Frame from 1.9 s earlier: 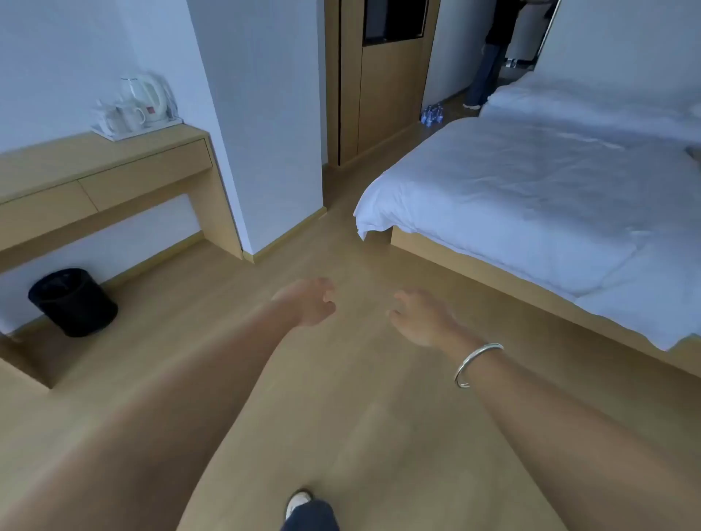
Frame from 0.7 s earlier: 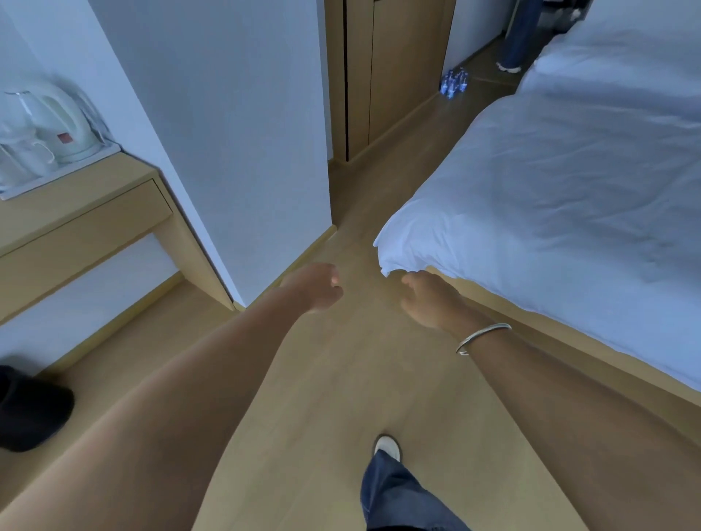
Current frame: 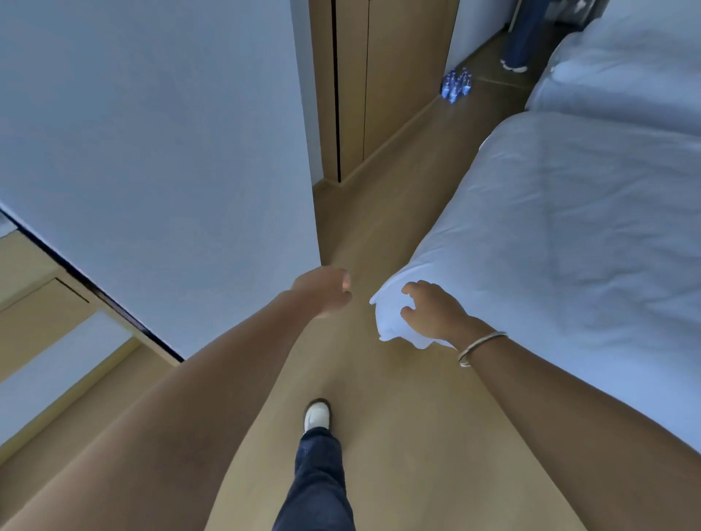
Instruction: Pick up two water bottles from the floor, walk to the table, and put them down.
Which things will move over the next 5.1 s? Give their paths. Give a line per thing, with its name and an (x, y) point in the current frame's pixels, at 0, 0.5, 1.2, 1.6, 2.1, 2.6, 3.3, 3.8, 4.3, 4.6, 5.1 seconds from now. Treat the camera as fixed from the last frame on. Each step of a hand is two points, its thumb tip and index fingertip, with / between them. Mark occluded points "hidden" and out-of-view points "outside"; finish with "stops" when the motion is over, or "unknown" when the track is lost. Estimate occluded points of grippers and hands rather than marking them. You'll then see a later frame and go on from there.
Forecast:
left hand: (345, 287)/(345, 282) (323, 185)/(326, 187) (379, 119)/(378, 124) (397, 100)/(397, 104) (406, 74)/(406, 78) (430, 56)/(429, 60) (455, 38)/(455, 43) (457, 25)/(457, 30) (469, 22)/(468, 26) (478, 18)/(477, 22) (478, 19)/(478, 19)
right hand: (406, 304)/(404, 293) (370, 205)/(375, 204) (409, 136)/(411, 135) (423, 111)/(423, 114) (423, 86)/(427, 88) (444, 67)/(446, 70) (469, 47)/(470, 50) (470, 30)/(471, 33) (483, 24)/(483, 28) (493, 18)/(493, 22) (491, 19)/(491, 22)

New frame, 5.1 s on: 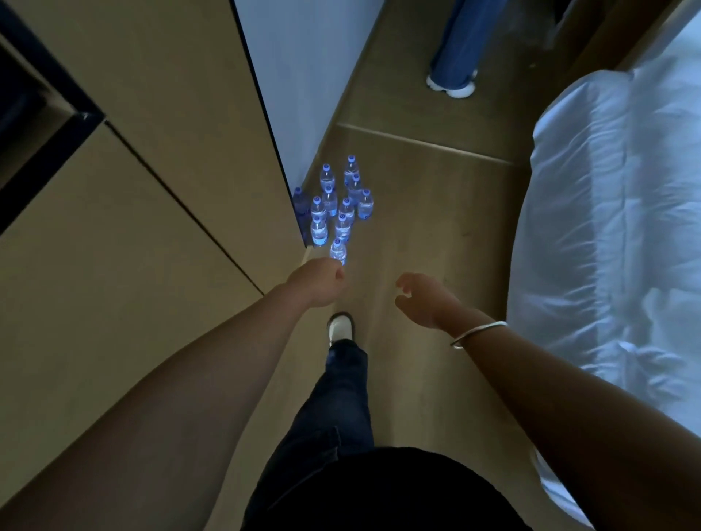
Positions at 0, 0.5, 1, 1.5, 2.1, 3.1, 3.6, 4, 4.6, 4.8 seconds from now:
clear water bottle with blue cap: (338, 251) (338, 251) (338, 251) (338, 251) (338, 251) (341, 250) (340, 227) (344, 239) (387, 406) (431, 527)
clear water bottle with blue cap: (343, 227) (343, 227) (343, 227) (343, 227) (343, 227) (349, 227) (354, 203) (346, 201) (368, 349) (389, 458)
left hand: (340, 278)/(339, 280) (330, 197)/(327, 205) (350, 193)/(350, 197) (352, 236)/(346, 237) (346, 246)/(327, 248) (348, 246)/(334, 245) (348, 220)/(333, 226) (346, 228)/(325, 243) (369, 407)/(400, 424) outside
right hand: (396, 295)/(397, 280) (374, 192)/(377, 189) (384, 179)/(383, 181) (376, 210)/(374, 210) (347, 229)/(345, 222) (348, 227)/(349, 222) (352, 203)/(347, 199) (341, 201)/(337, 198) (363, 363)/(344, 356) (386, 480)/(357, 469)

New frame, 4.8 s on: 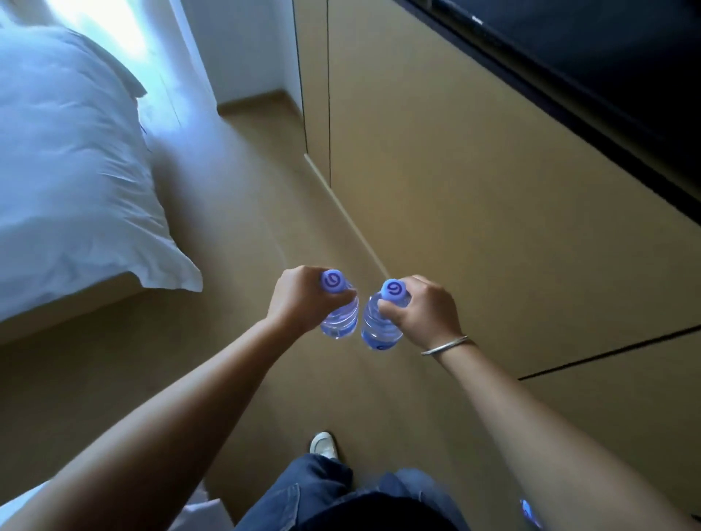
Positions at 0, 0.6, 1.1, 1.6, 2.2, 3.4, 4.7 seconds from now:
clear water bottle with blue cap: (338, 307) (240, 198) (213, 106) (156, 59) (127, 31) outside outside
clear water bottle with blue cap: (384, 316) (276, 183) (242, 81) (179, 43) (138, 1) outside outside
left hand: (349, 289)/(325, 301) (248, 169)/(232, 185) (216, 80)/(205, 96) (160, 37)/(147, 50) (130, 10)/(120, 23) outside outside
right hand: (383, 301)/(393, 299) (269, 168)/(292, 172) (235, 69)/(253, 74) (175, 36)/(192, 35) outside/(153, 1) outside outside

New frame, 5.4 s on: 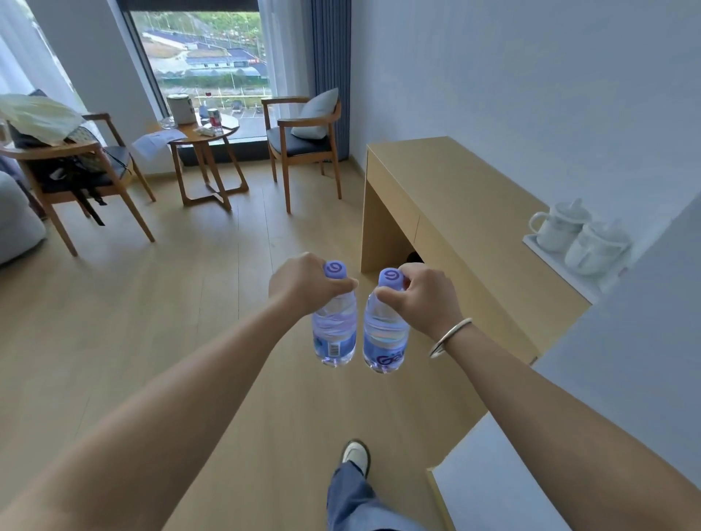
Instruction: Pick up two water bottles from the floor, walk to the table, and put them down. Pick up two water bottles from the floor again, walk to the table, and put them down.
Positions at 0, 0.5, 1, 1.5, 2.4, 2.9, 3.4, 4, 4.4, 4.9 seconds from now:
clear water bottle with blue cap: (334, 316) (343, 216) (380, 185) (424, 154) (508, 171) (512, 179) (515, 174) (515, 174) hidden hidden
clear water bottle with blue cap: (387, 323) (378, 205) (407, 176) (441, 143) (517, 154) (517, 159) (521, 164) (521, 164) hidden hidden
left hand: (352, 277)/(320, 289) (361, 173)/(339, 183) (394, 146)/(374, 147) (434, 120)/(419, 108) (517, 134)/(507, 122) (519, 140)/(510, 136) (503, 144)/(497, 136) (499, 206)/(512, 210) (435, 297)/(457, 307) (440, 442)/(440, 411)
right hand: (381, 286)/(408, 294) (376, 178)/(395, 182) (407, 150)/(421, 156) (447, 126)/(457, 124) (526, 141)/(533, 136) (525, 143)/(532, 144) (513, 163)/(524, 169) (499, 219)/(511, 234) (424, 316)/(422, 328) (391, 447)/(375, 436)

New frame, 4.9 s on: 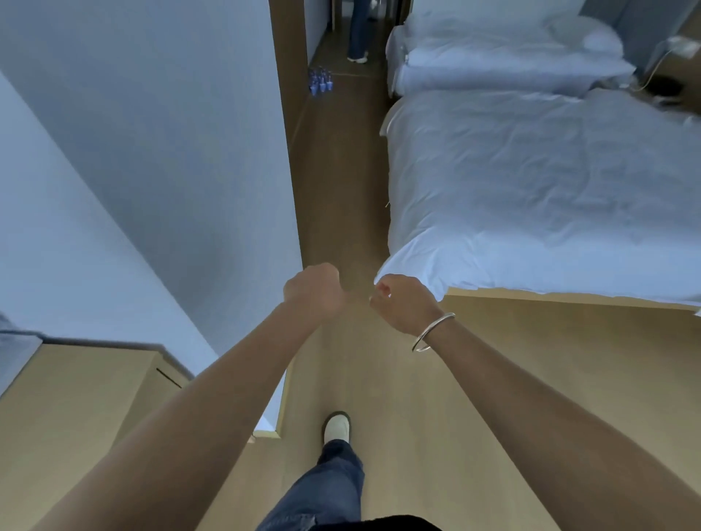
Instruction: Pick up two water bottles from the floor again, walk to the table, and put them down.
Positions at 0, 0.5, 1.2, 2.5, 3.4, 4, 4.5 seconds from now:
left hand: (337, 287)/(330, 294) (347, 198)/(336, 200) (367, 129)/(361, 136) (349, 71)/(345, 69) (350, 44)/(348, 45) (334, 27)/(332, 30) (335, 15)/(334, 17)
right hand: (374, 294)/(384, 303) (370, 199)/(374, 205) (388, 134)/(387, 138) (365, 70)/(368, 63) (363, 45)/(362, 49) (348, 30)/(348, 33) (348, 15)/(347, 18)

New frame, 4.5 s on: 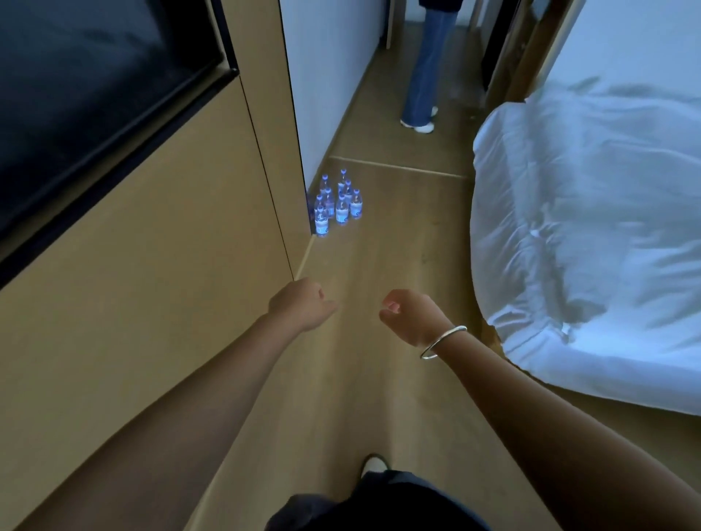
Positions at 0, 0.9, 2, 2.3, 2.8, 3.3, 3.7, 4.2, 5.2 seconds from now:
clear water bottle with blue cap: (321, 221) (321, 221) (321, 221) (321, 221) (321, 221) (327, 217) (334, 196) (329, 164) (399, 311)
clear water bottle with blue cap: (342, 210) (342, 210) (342, 210) (342, 210) (342, 210) (344, 212) (346, 192) (335, 147) (368, 278)
left hand: (330, 300)/(323, 305) (318, 157)/(310, 158) (335, 188)/(323, 192) (330, 211)/(317, 212) (328, 215)/(315, 219) (331, 212)/(323, 213) (339, 191)/(331, 192) (332, 156)/(317, 159) (389, 301)/(409, 315)
right hand: (383, 310)/(383, 304) (353, 163)/(354, 166) (358, 178)/(359, 182) (347, 200)/(353, 199) (339, 206)/(343, 201) (344, 203)/(347, 202) (346, 183)/(346, 182) (337, 141)/(339, 132) (375, 267)/(359, 261)

